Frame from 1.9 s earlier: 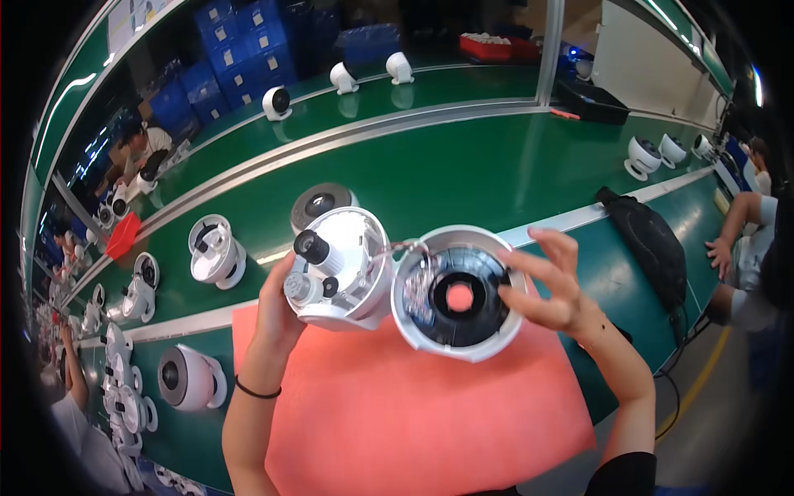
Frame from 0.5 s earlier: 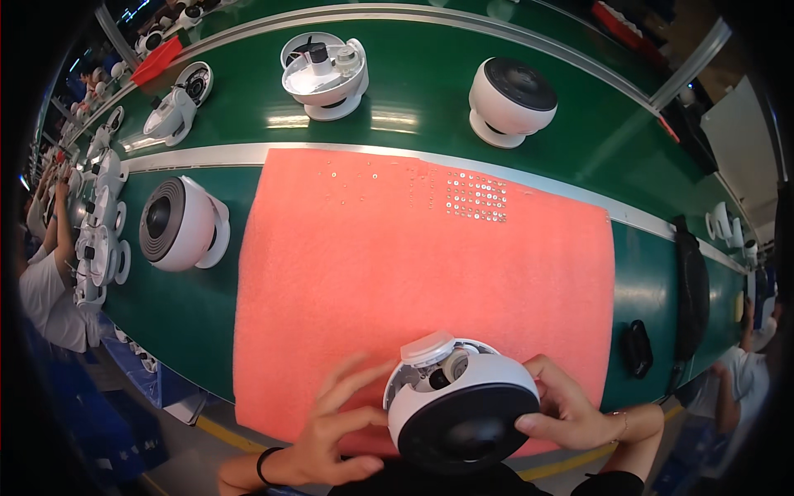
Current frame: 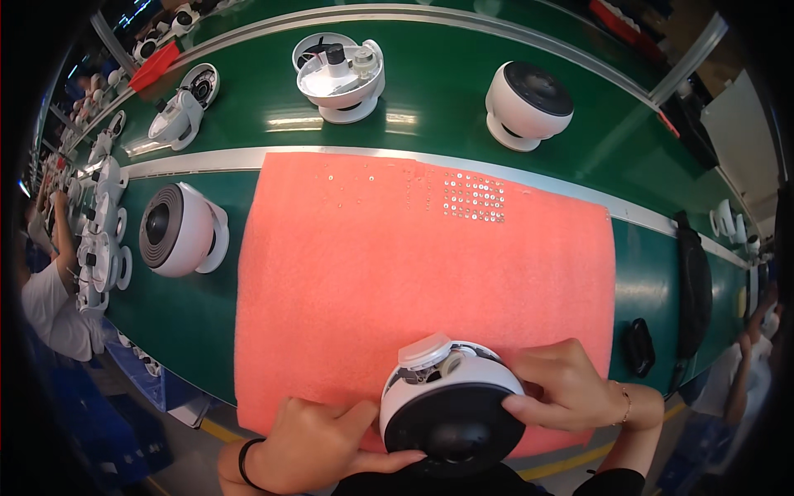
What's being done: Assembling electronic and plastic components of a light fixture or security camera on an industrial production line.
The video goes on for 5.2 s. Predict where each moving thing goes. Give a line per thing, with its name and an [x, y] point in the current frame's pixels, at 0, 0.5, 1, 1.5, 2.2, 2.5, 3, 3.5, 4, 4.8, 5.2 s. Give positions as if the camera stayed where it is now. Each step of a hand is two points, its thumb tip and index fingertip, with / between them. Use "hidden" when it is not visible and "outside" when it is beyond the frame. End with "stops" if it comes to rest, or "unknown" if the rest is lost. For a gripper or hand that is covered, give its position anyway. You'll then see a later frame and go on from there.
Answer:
white dome camera with black face: [452, 407] [456, 401] [459, 396] [461, 393] [410, 262] hidden [311, 43] [355, 43] stops
white dome camera with black face: [340, 77] [340, 77] [340, 77] [340, 77] [340, 77] [340, 77] [340, 77] [485, 55] [523, 61] [268, 372] [298, 418]
left hand: [399, 454]/[363, 421] [411, 445]/[362, 424] [428, 440]/[362, 425] [416, 426]/[393, 388] [356, 316]/[346, 186] [192, 132]/[259, 68] [273, 47]/[297, 58] [448, 70]/[451, 80] [384, 48]/[429, 69] [332, 400]/[328, 368] [269, 386]/[290, 370]
right hand: [500, 407]/[531, 393] [500, 383]/[521, 354] [492, 456]/[490, 443] [499, 397]/[485, 342] [406, 303]/[471, 137] [286, 213]/[394, 33] [425, 114]/[456, 77] [617, 70]/[596, 35] [608, 147]/[602, 78] [366, 484]/[351, 450] [388, 481]/[361, 433]

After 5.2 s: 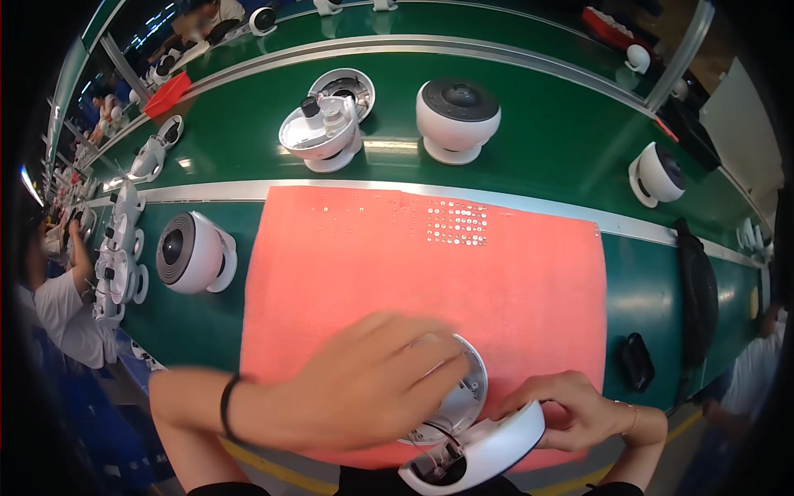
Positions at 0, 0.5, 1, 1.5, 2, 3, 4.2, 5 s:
white dome camera with black face: [449, 409] [427, 401] [408, 391] [401, 390] [391, 389] [384, 390] [254, 246] [339, 121]
left hand: [430, 385]/[450, 366] [391, 457]/[389, 418] [383, 447]/[357, 404] [374, 431]/[317, 415] [364, 431]/[324, 411] [357, 430]/[324, 409] [253, 289]/[271, 197] [318, 100]/[335, 111]
right hand: [518, 447]/[502, 407] [478, 439]/[473, 389] [467, 398]/[487, 391] [450, 357]/[479, 364] [455, 347]/[471, 352] [419, 458]/[380, 440] [294, 308]/[328, 167] [406, 128]/[412, 108]

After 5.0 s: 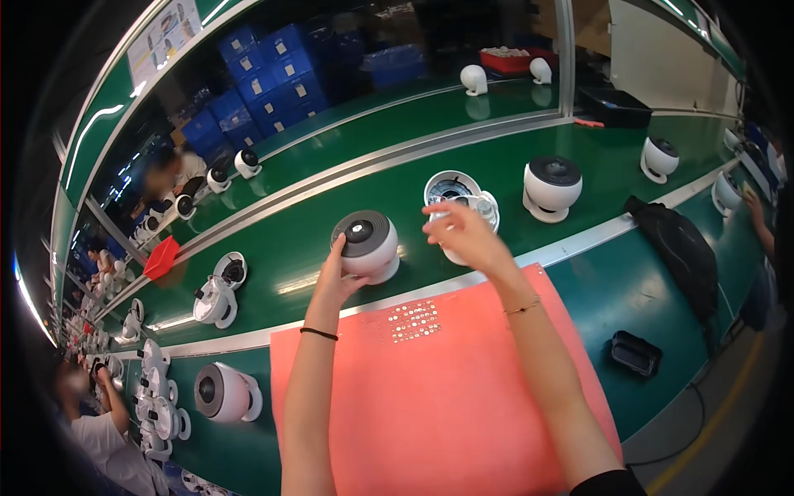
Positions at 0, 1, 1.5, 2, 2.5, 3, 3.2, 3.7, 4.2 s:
white dome camera with black face: [365, 246] [385, 230] stops
white dome camera with black face: [464, 213] [445, 278] [354, 364] [311, 474] [301, 467] [266, 463] [275, 466] [255, 464] [236, 460]
left hand: [342, 232]/[351, 240] [366, 287]/[397, 289] [269, 342]/[300, 331] [379, 438]/[387, 433] outside outside/[288, 489] outside/[281, 495] outside/[265, 490] outside/[257, 490]
right hand: [432, 230]/[427, 215] [541, 290]/[507, 228] [477, 369]/[485, 377] outside/[348, 488] [303, 466]/[306, 440] [303, 460]/[313, 439] [315, 451]/[344, 440] [302, 450]/[335, 442] outside/[259, 469]

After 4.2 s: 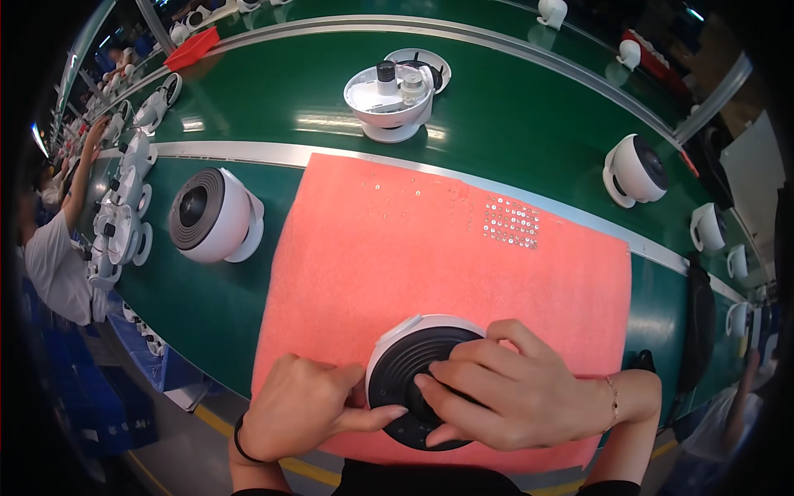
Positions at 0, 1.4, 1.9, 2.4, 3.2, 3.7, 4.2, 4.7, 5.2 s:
white dome camera with black face: [429, 382] [318, 241] [401, 52] [587, 142] [640, 162] stops
white dome camera with black face: [393, 98] [393, 98] [432, 106] [456, 112] [498, 130] [473, 362] [453, 385] [442, 393] [443, 395]
left hand: [385, 415]/[346, 398] [298, 306]/[292, 200] [294, 64]/[373, 48] [447, 127]/[431, 123] [373, 59]/[424, 69] [524, 327]/[515, 321] [371, 425]/[375, 393] [396, 459]/[376, 422] [404, 447]/[370, 405]
right hand: [435, 431]/[431, 386] [325, 289]/[376, 159] [382, 148]/[484, 55] [597, 146]/[578, 155] [606, 212]/[606, 205] [578, 436]/[580, 399] [515, 390]/[484, 332] [478, 381]/[456, 332] [470, 368]/[470, 333]

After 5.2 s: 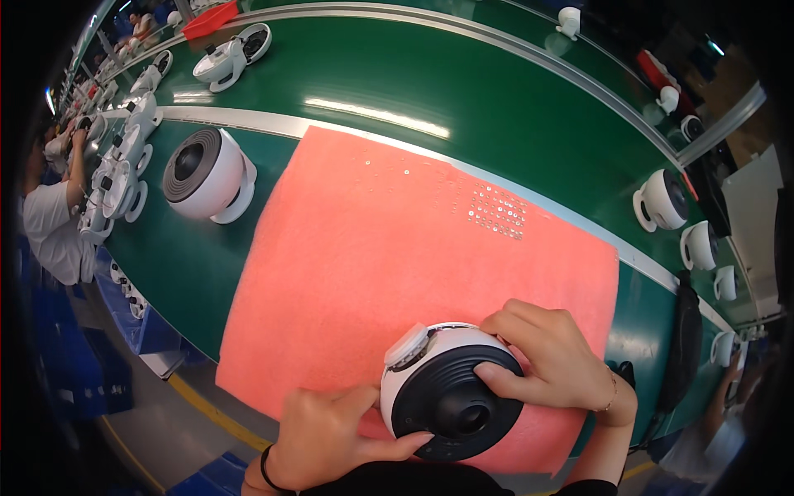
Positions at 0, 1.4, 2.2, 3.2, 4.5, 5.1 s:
white dome camera with black face: [452, 392] [444, 382] [507, 68] [583, 140] [640, 158] [640, 158]
white dome camera with black face: [228, 58] [228, 58] [228, 58] [292, 58] [427, 359] [429, 381]
left hand: [411, 440]/[382, 398] [414, 433]/[408, 372] [310, 77]/[372, 60] [273, 64]/[263, 74] [466, 283]/[452, 294] [364, 435]/[370, 389]
right hand: [485, 372]/[488, 337] [473, 396]/[455, 317] [416, 207]/[526, 75] [577, 143]/[596, 160] [498, 435]/[503, 387] [496, 423]/[487, 356]

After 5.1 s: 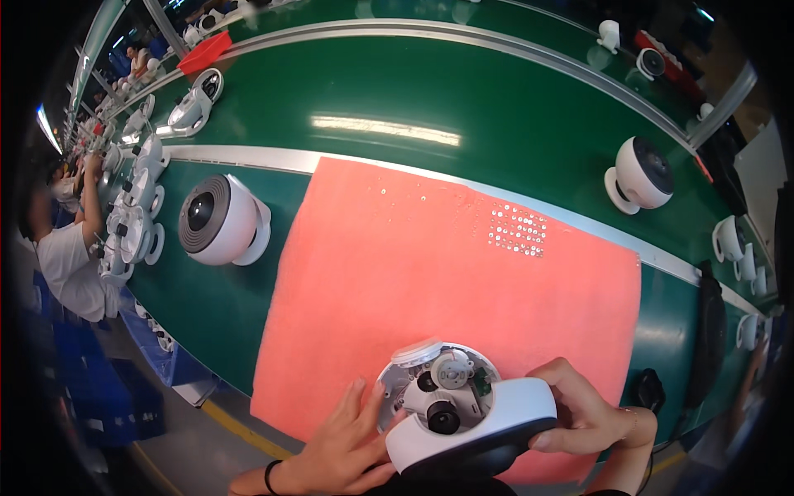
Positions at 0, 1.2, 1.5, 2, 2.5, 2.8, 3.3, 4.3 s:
white dome camera with black face: [457, 412] [443, 406] [444, 399] [443, 400] [445, 400] [463, 352] [421, 136] [594, 150]
white dome camera with black face: [193, 105] [193, 105] [193, 105] [193, 105] [193, 105] [193, 105] [193, 105] [270, 87]
left hand: [397, 460]/[403, 417] [403, 442]/[351, 413] [402, 439]/[351, 412] [405, 434]/[358, 410] [418, 426]/[405, 374] [441, 429]/[432, 312] [296, 156]/[363, 103] [281, 93]/[275, 103]
right hand: [518, 448]/[510, 386] [485, 388]/[516, 376] [454, 441]/[457, 400] [461, 458]/[442, 442] [474, 401]/[471, 338] [465, 412]/[501, 321] [430, 252]/[522, 109] [397, 259]/[394, 221]

